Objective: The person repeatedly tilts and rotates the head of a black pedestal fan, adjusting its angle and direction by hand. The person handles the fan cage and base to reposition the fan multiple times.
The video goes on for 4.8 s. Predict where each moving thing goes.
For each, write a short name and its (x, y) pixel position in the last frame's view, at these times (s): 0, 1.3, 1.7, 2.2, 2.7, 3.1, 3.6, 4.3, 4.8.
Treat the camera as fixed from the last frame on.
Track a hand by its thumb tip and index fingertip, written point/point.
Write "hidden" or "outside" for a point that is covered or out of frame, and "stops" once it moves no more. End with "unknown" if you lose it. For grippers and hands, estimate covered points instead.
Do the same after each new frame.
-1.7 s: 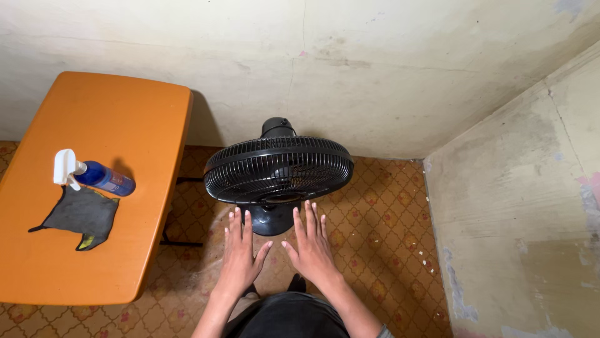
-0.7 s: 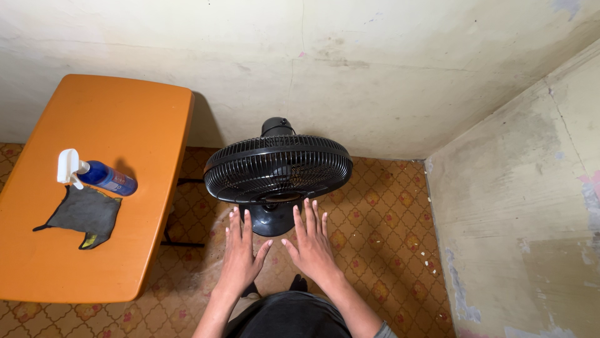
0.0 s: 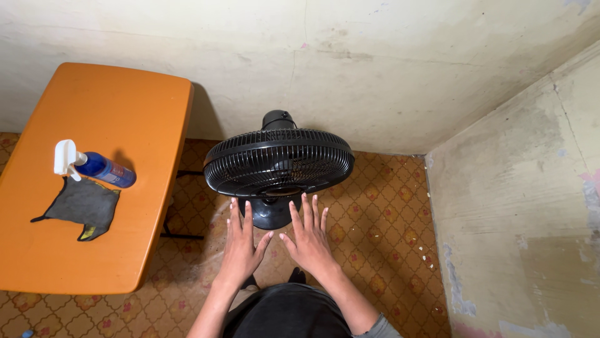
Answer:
left hand: (272, 233)/(246, 201) (271, 231)/(245, 200) (273, 230)/(246, 199) (271, 232)/(244, 204) (253, 210)/(226, 182) (240, 197)/(215, 167) (240, 195)/(207, 170) (244, 190)/(202, 169) (245, 191)/(199, 171)
right hand: (280, 236)/(293, 202) (284, 233)/(297, 199) (287, 230)/(300, 198) (287, 228)/(298, 196) (276, 203)/(288, 179) (288, 194)/(297, 184) (317, 177)/(337, 169) (341, 169)/(362, 162) (331, 174)/(362, 160)

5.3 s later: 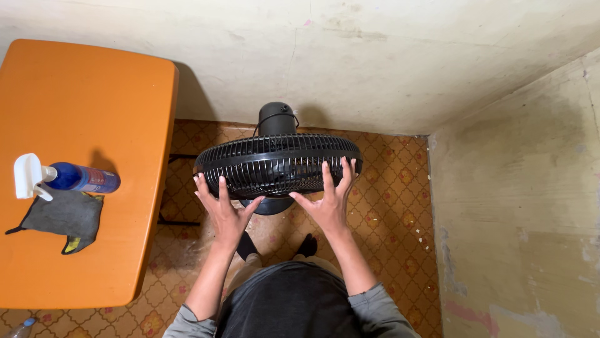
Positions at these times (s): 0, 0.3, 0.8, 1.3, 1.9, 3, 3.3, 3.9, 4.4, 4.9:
black pedestal fan: (278, 165) (280, 166) (279, 165) (278, 164) (270, 164) (268, 165) (269, 166) (267, 169) (264, 163) (259, 159)
left hand: (262, 201)/(221, 177) (270, 197)/(219, 176) (262, 184)/(219, 170) (264, 180)/(219, 170) (244, 196)/(195, 181) (251, 197)/(209, 178) (247, 198)/(201, 179) stops
right hand: (292, 195)/(325, 163) (286, 190)/(327, 161) (291, 180)/(330, 162) (300, 171)/(327, 158) (294, 172)/(321, 155) (219, 173)/(217, 166) (208, 174)/(212, 160) (207, 176)/(214, 165) (214, 170)/(212, 161) (211, 166)/(210, 156)

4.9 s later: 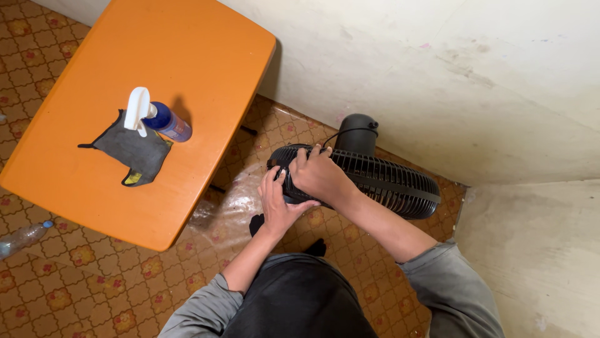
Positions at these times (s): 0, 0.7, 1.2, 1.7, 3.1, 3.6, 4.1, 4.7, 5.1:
left hand: (317, 205)/(283, 171) (317, 201)/(281, 170) (315, 200)/(283, 169) (312, 202)/(281, 169) (263, 182)/(269, 174) (279, 184)/(277, 183) (293, 182)/(284, 175) (311, 199)/(298, 174) (318, 192)/(306, 177)
right hand: (305, 167)/(308, 156) (352, 190)/(367, 180) (383, 207)/(431, 210) (385, 205)/(435, 207) (321, 205)/(291, 192) (323, 205)/(292, 189) (312, 207)/(299, 207) (334, 195)/(344, 188) (334, 195)/(343, 190)

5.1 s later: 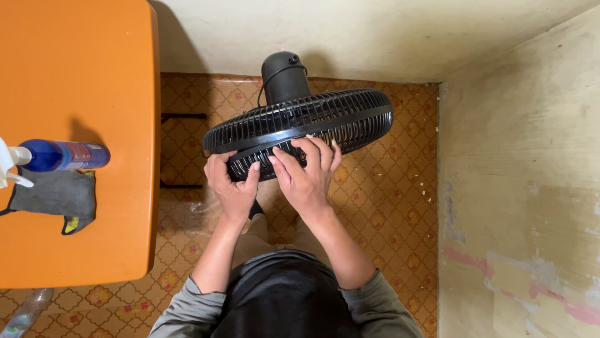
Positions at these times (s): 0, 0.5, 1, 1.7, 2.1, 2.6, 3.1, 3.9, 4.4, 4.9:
black pedestal fan: (297, 131) (296, 131) (298, 129) (298, 130) (304, 131) (310, 131) (309, 129) (308, 129) (306, 134) (308, 136)
left hand: (258, 164)/(236, 155) (263, 165)/(231, 149) (289, 170)/(245, 145) (277, 163)/(244, 149) (283, 166)/(242, 139) (289, 167)/(249, 143) (286, 166)/(245, 141) (294, 170)/(254, 146) (283, 175)/(260, 163) (320, 178)/(295, 162)
right hand: (271, 161)/(276, 152) (284, 157)/(307, 143) (296, 150)/(308, 146) (323, 150)/(335, 147) (335, 147)/(355, 140) (358, 138)/(365, 136) (361, 132)/(370, 131) (359, 132)/(371, 130) (355, 132)/(366, 130) (362, 133)/(371, 134)

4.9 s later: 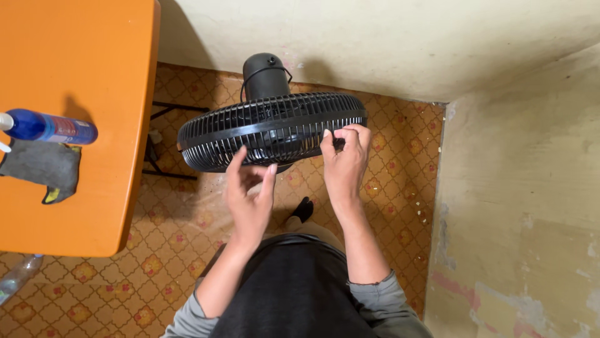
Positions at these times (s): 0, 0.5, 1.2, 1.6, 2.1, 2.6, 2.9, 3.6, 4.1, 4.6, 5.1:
left hand: (271, 173)/(247, 154) (276, 165)/(258, 161) (289, 164)/(264, 160) (278, 166)/(264, 161) (286, 152)/(243, 141) (297, 149)/(244, 137) (294, 148)/(242, 138) (285, 155)/(245, 145) (293, 165)/(243, 144) (289, 156)/(248, 147) (283, 158)/(252, 149)
right hand: (327, 134)/(337, 137) (320, 140)/(332, 140) (316, 144)/(330, 142) (315, 144)/(329, 142) (313, 143)/(327, 142) (310, 145)/(325, 142) (309, 147)/(324, 144) (255, 137)/(254, 115) (262, 129)/(266, 120) stops

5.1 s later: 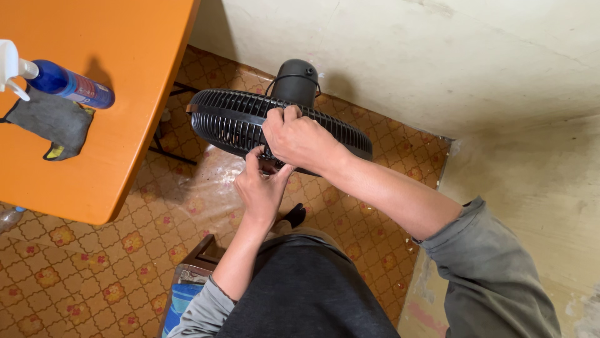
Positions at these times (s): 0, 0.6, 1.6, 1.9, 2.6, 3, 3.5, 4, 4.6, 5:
black pedestal fan: (282, 130) (281, 130) (286, 133) (289, 131) (283, 113) (278, 107) (286, 102) (289, 103) (289, 105) (286, 107)
left hand: (292, 163)/(264, 148) (290, 157)/(267, 148) (287, 163)/(266, 149) (272, 146)/(266, 137) (258, 124)/(259, 110) (253, 119)/(256, 104) (243, 113)/(262, 95) (241, 125)/(266, 97) (239, 115)/(267, 99) (239, 118)/(261, 104)
right hand: (280, 131)/(288, 121) (308, 148)/(318, 125) (299, 171)/(313, 169) (298, 168)/(311, 164) (273, 139)/(312, 144) (255, 134)/(285, 139) (241, 136)/(267, 134) (242, 135)/(279, 134) (251, 131)/(277, 132) (245, 132)/(261, 133)

